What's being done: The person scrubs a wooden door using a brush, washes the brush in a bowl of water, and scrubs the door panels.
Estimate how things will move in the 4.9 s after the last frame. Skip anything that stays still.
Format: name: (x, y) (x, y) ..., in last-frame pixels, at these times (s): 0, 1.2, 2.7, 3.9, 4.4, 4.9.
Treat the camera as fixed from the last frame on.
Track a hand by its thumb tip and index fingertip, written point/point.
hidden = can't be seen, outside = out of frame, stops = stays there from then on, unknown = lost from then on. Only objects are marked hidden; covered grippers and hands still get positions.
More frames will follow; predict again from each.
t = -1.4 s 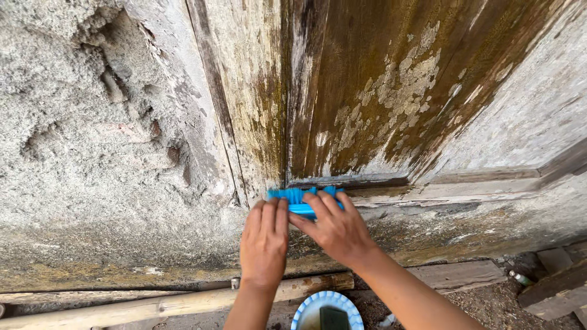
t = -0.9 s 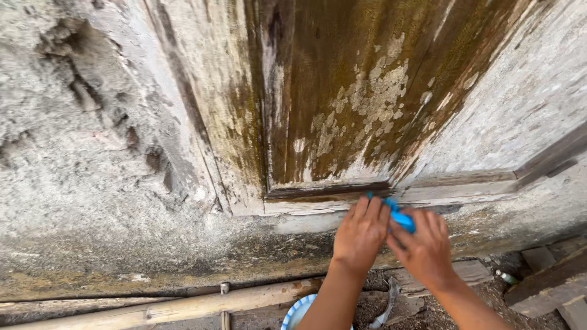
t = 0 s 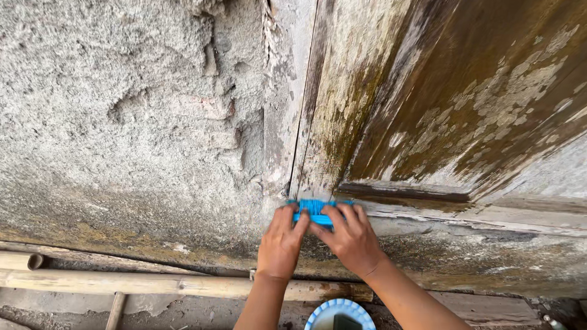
blue scrub brush: (316, 212) outside outside hidden hidden hidden
left hand: (296, 230)/(306, 212) (584, 208)/outside outside unknown
right hand: (325, 232)/(311, 221) outside unknown

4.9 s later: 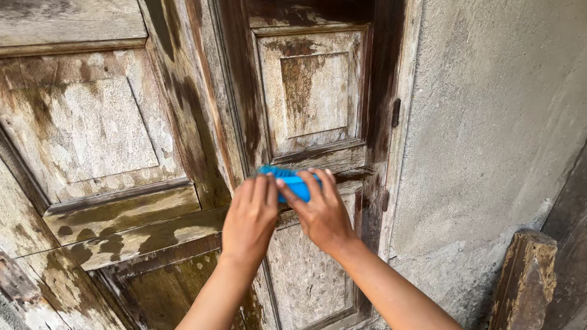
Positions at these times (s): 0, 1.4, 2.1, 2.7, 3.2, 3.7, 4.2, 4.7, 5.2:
blue scrub brush: (293, 185) (317, 214) (279, 224) (314, 193) (367, 195) (367, 245) (341, 227) (303, 219) (301, 222)
left hand: (264, 199)/(267, 173) (304, 228)/(304, 206) (263, 243)/(260, 221) (298, 216)/(294, 197) (359, 210)/(357, 195) (353, 251)/(352, 236) (323, 245)/(326, 228) (276, 240)/(279, 214) (285, 243)/(281, 217)
right hand: (295, 200)/(277, 183) (325, 234)/(316, 206) (289, 243)/(271, 220) (331, 208)/(305, 198) (375, 214)/(368, 196) (368, 259)/(359, 235) (347, 245)/(336, 228) (310, 225)/(288, 218) (320, 236)/(295, 226)

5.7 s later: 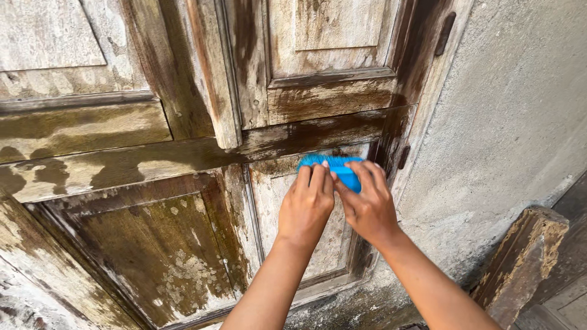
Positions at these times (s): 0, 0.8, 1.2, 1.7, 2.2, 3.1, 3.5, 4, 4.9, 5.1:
blue scrub brush: (336, 172) (301, 204) (298, 240) (286, 299) outside outside outside outside stops
left hand: (327, 182)/(322, 167) (281, 222)/(281, 206) (293, 250)/(283, 217) (263, 286)/(276, 275) (263, 326)/(267, 312) outside outside outside outside outside
right hand: (345, 193)/(333, 176) (310, 226)/(293, 210) (307, 262)/(300, 224) (304, 293)/(289, 279) (286, 323)/(281, 322) outside outside outside outside outside

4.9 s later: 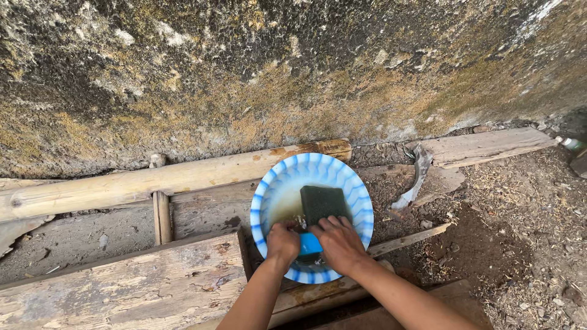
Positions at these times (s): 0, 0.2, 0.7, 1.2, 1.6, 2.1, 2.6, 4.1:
blue scrub brush: (310, 244) (311, 243) (316, 235) (329, 231) (324, 231) (309, 231) (309, 240) (311, 239)
dark green sponge: (324, 204) (324, 204) (324, 204) (318, 207) (296, 198) (287, 208) stops
left hand: (290, 232)/(294, 222) (290, 235)/(293, 223) (291, 234)/(295, 220) (294, 230)/(316, 196) (285, 213)/(283, 194) (276, 219)/(285, 190) (276, 227)/(280, 193) (294, 228)/(289, 194)
right hand: (322, 256)/(316, 230) (324, 249)/(315, 229) (324, 252)/(321, 228) (337, 248)/(332, 222) (332, 246)/(329, 219) (325, 243)/(315, 218) (326, 232)/(315, 214) (329, 238)/(313, 226)

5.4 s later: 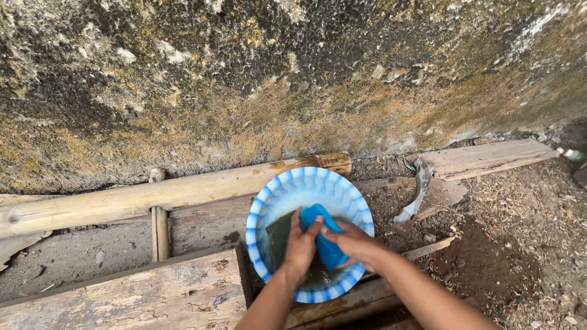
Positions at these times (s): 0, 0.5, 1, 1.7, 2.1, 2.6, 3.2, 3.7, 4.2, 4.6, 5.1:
blue scrub brush: (324, 235) (327, 233) (329, 236) (329, 238) (329, 243) (330, 235) (317, 227) (317, 227) (323, 226) (319, 237) (320, 215)
left hand: (317, 216)/(302, 205) (312, 211)/(317, 203) (318, 212)/(316, 205) (320, 217)/(316, 212) (327, 217)/(317, 223) (321, 219)/(316, 212) (303, 237)/(295, 222) (303, 241)/(295, 222) (319, 224)/(297, 210) (313, 212)/(306, 207) (322, 214)/(299, 206)
right hand: (318, 232)/(317, 233) (334, 219)/(325, 230) (335, 221)/(323, 231) (335, 223)/(323, 232) (335, 228)/(322, 240) (338, 221)/(325, 231) (329, 244)/(333, 219) (329, 245)/(333, 226) (330, 218)/(323, 220) (326, 221)/(311, 230) (333, 211)/(319, 211)

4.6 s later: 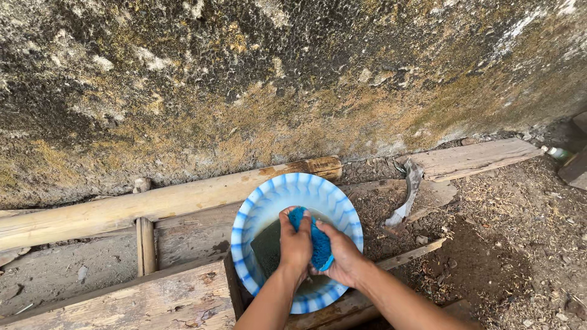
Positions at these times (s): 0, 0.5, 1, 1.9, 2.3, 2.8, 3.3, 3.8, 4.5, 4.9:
blue scrub brush: (314, 239) (314, 218) (315, 250) (308, 229) (312, 228) (323, 196) (318, 178) (301, 223) (308, 226) (342, 197)
left hand: (306, 215)/(299, 210) (316, 216)/(292, 209) (298, 204)/(279, 202) (299, 240)/(299, 229) (297, 237)/(296, 227) (291, 235)/(289, 224) (291, 236)/(292, 223) (293, 240)/(278, 221) (296, 218)/(289, 207) (309, 182)/(308, 171)
right hand: (320, 223)/(306, 232) (327, 213)/(312, 214) (317, 231)/(305, 240) (312, 252)/(325, 214) (314, 247)/(323, 209) (326, 214)/(320, 189) (319, 204)/(312, 177) (304, 241)/(299, 210) (303, 238)/(300, 212) (349, 204)/(362, 158)

